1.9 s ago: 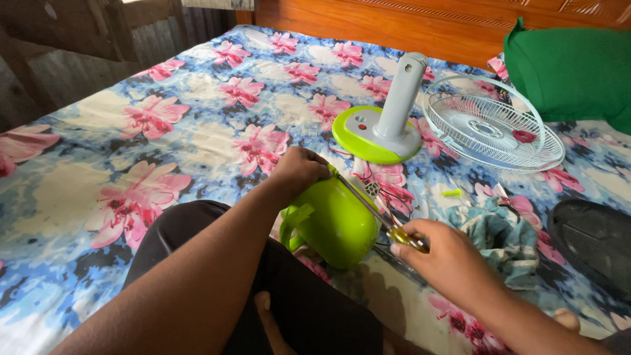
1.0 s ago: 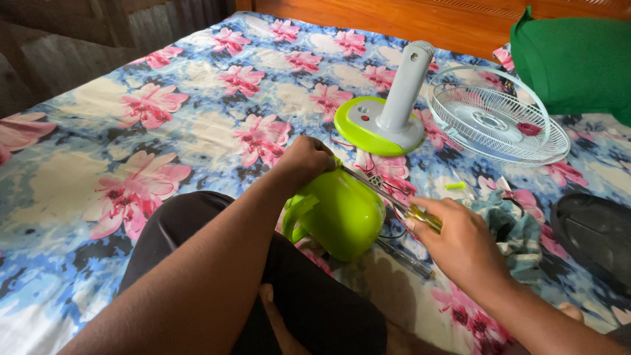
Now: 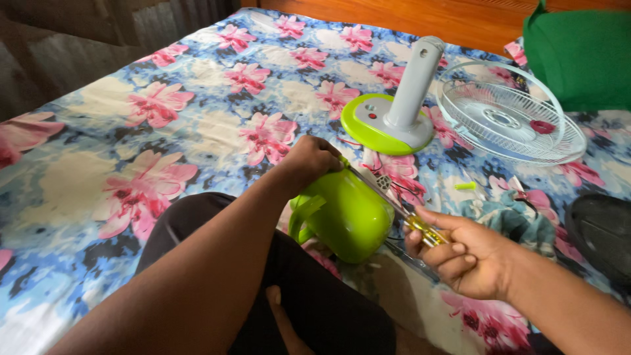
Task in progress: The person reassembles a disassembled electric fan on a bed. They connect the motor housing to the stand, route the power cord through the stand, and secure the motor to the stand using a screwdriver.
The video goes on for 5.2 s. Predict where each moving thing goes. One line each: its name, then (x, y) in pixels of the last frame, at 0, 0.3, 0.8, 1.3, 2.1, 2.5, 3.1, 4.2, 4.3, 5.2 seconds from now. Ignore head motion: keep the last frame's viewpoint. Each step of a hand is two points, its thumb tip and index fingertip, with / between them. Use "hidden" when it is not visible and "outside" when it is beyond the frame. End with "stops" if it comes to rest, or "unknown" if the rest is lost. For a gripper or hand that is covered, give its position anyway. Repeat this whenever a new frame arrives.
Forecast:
left hand: (340, 167)/(341, 161) (338, 164)/(339, 161) (344, 164)/(341, 159) (343, 165)/(342, 161) (344, 163)/(342, 160) (344, 166)/(342, 162) (343, 164)/(343, 160) (344, 165)/(347, 163) (347, 162)/(349, 160) (318, 213)/(300, 206)
right hand: (423, 217)/(413, 230) (408, 242)/(420, 229) (421, 213)/(423, 232) (423, 207)/(421, 229) (414, 230)/(408, 212) (417, 219)/(410, 211) (412, 213)/(417, 205) (410, 212)/(409, 215) (408, 210)/(409, 216) (449, 201)/(447, 187)

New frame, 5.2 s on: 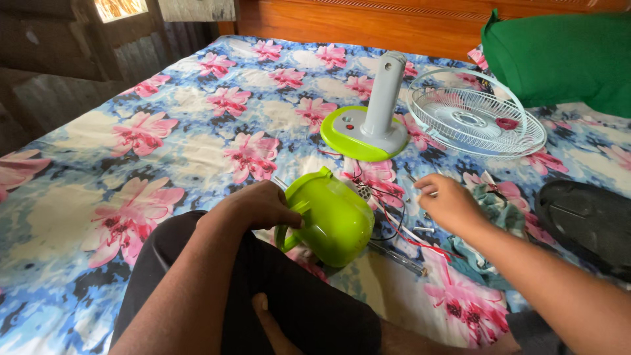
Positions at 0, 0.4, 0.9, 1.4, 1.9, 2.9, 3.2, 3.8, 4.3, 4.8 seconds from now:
lime green fan motor housing: (330, 217) (338, 208) (364, 190) (379, 185) (439, 162) (450, 157) (471, 158) (488, 156) (478, 163) (467, 174)
red and black motor wires: (399, 217) (399, 217) (403, 215) (406, 214) (409, 212) (324, 141) (311, 157) (299, 152) (296, 139) (300, 145)
left hand: (298, 226)/(281, 221) (322, 187)/(299, 191) (341, 162)/(362, 171) (348, 156)/(368, 159) (349, 160)/(337, 153) (327, 145)/(324, 150) (308, 161)/(295, 159) (283, 165)/(278, 157) (280, 148)/(286, 152) (284, 148)/(286, 153)
right hand: (423, 200)/(420, 187) (385, 202)/(382, 189) (349, 216)/(372, 168) (380, 188)/(388, 173) (504, 125)/(495, 126) (502, 134)/(482, 126) (530, 124)/(511, 122) (551, 132)/(540, 131) (544, 143)/(515, 137) (523, 146)/(504, 142)

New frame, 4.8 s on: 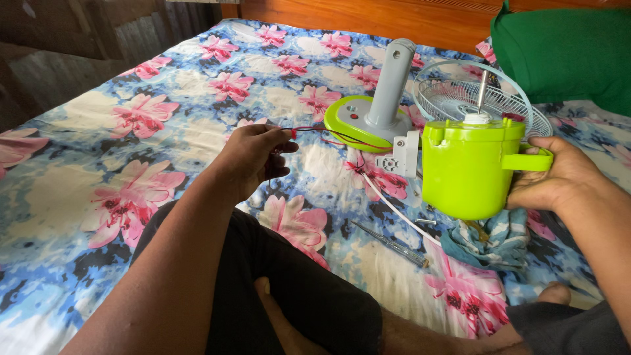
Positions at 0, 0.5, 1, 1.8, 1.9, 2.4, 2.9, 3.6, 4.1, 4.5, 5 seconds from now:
lime green fan motor housing: (470, 167) (467, 168) (478, 164) (466, 158) (461, 159) (434, 166) (414, 195) (374, 205) (451, 144) (527, 100) (580, 43)
grey and green fan stand: (380, 108) (380, 108) (380, 108) (380, 108) (380, 108) (380, 108) (380, 108) (380, 108) (380, 108) (380, 108) (327, 55)
red and black motor wires: (306, 129) (293, 118) (343, 191) (341, 146) (330, 139) (298, 142) (264, 158) (263, 162) (291, 121) (393, 69) (364, 18)
small red tape scrap: (294, 133) (276, 130) (212, 133) (210, 182) (210, 182) (210, 182) (210, 182) (210, 182) (210, 182) (210, 182) hidden
left hand: (288, 133)/(290, 138) (257, 114)/(267, 118) (189, 116)/(205, 134) (362, 139)/(370, 147) (352, 129)/(363, 130) (316, 127)/(335, 135) (223, 125)/(232, 126) (243, 117)/(248, 124) (253, 112)/(274, 127) (341, 143)/(338, 147) outside/(317, 20)
right hand: (529, 139)/(510, 136) (525, 144)/(501, 140) (539, 145)/(516, 138) (520, 130)/(498, 123) (515, 125)/(492, 121) (487, 141)/(468, 136) (458, 163)/(441, 166) (429, 181)/(426, 208) (489, 134)/(465, 140) (575, 108)/(531, 111) outside/(571, 53)

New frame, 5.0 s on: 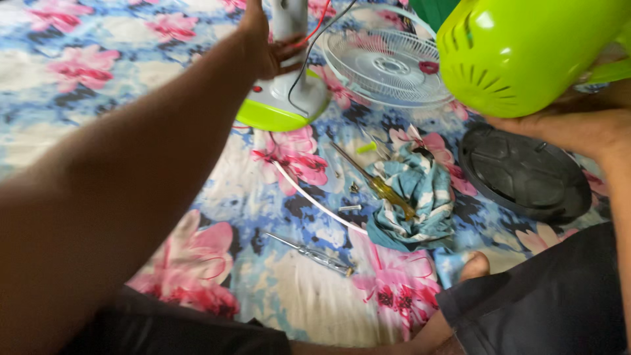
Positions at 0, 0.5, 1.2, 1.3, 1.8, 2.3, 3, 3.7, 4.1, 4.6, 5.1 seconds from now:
lime green fan motor housing: (527, 47) (511, 43) (535, 64) (525, 71) (449, 143) (420, 213) (410, 212) (403, 235) stops
grey and green fan stand: (286, 69) (267, 72) (246, 91) (239, 94) (232, 123) (228, 130) (224, 133) (234, 138) (237, 136) (243, 133) (257, 138)
red and black motor wires: (314, 35) (325, 32) (374, 51) (371, 60) (313, 142) (279, 215) (273, 235) (277, 242) (319, 249) (352, 169) (377, 161)
left hand: outside/(275, 32) outside/(278, 30) (241, 45)/(274, 63) (239, 52)/(270, 70) (227, 83)/(257, 95) (222, 90)/(256, 100) (223, 95)/(252, 113) (235, 103)/(263, 114) (229, 103)/(256, 119) (255, 109)/(277, 121) (280, 121)/(299, 135)
right hand: (590, 58)/(520, 58) (572, 55)/(503, 52) (580, 72)/(515, 77) (568, 83)/(511, 86) (483, 139)/(450, 147) (452, 185)/(454, 196) (467, 184)/(460, 204) (291, 263)/(293, 220) (312, 250)/(318, 251) (351, 172)/(343, 174) (379, 125)/(351, 150)

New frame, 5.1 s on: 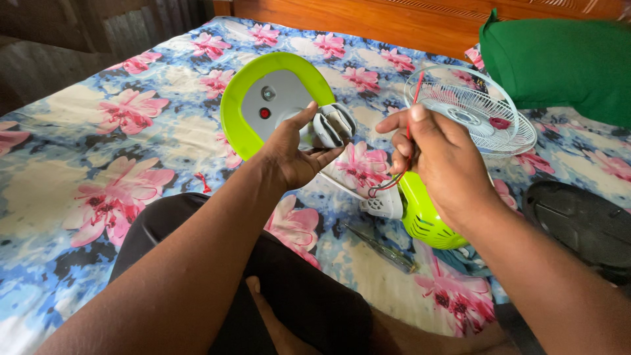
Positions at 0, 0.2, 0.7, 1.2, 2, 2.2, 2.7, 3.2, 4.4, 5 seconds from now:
grey and green fan stand: (291, 115) (292, 115) (299, 122) (286, 121) (282, 113) (283, 112) (287, 118) (300, 117) (304, 115) (302, 108)
red and black motor wires: (409, 143) (409, 144) (424, 158) (408, 166) (418, 168) (426, 181) (426, 182) (418, 190) (418, 193) (419, 198)
left hand: (312, 103)/(327, 119) (313, 105)/(328, 121) (328, 118)/(343, 136) (266, 86)/(311, 91) (279, 80)/(321, 90) (291, 85)/(330, 97) (328, 109)/(347, 119) (360, 125)/(371, 127) (369, 130)/(374, 133) (378, 139)/(358, 132)
right hand: (415, 108)/(383, 132) (404, 120)/(383, 124) (412, 122)/(393, 130) (403, 127)/(390, 136) (399, 137)/(386, 134) (400, 136)/(388, 135) (398, 137)/(396, 131) (395, 141)/(399, 142) (398, 148)/(410, 140) (397, 156)/(417, 149)

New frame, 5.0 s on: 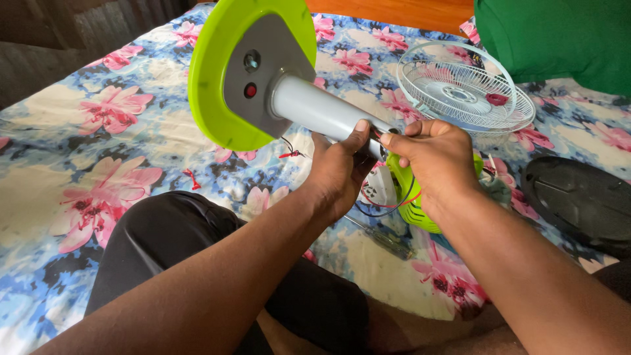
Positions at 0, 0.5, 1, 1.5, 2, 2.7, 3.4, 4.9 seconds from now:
lime green fan motor housing: (419, 193) (419, 193) (419, 193) (419, 193) (419, 193) (419, 193) (434, 183) (442, 182)
grey and green fan stand: (283, 95) (282, 91) (278, 100) (293, 78) (263, 74) (272, 49) (297, 11) (282, 56)
red and black motor wires: (409, 182) (408, 183) (391, 178) (390, 168) (379, 131) (369, 140) (372, 152) (351, 155)
left hand: (364, 123)/(344, 117) (365, 125)/(336, 116) (358, 129)/(327, 119) (373, 129)/(337, 110) (345, 107)/(318, 98) (351, 111)/(314, 90) (368, 124)/(311, 69) (342, 135)/(304, 101)
right hand: (385, 140)/(405, 132) (382, 138)/(406, 133) (376, 145)/(385, 137) (387, 138)/(395, 144) (385, 141)/(369, 164) (372, 157)/(355, 170) (358, 174)/(348, 175) (349, 166)/(344, 176)

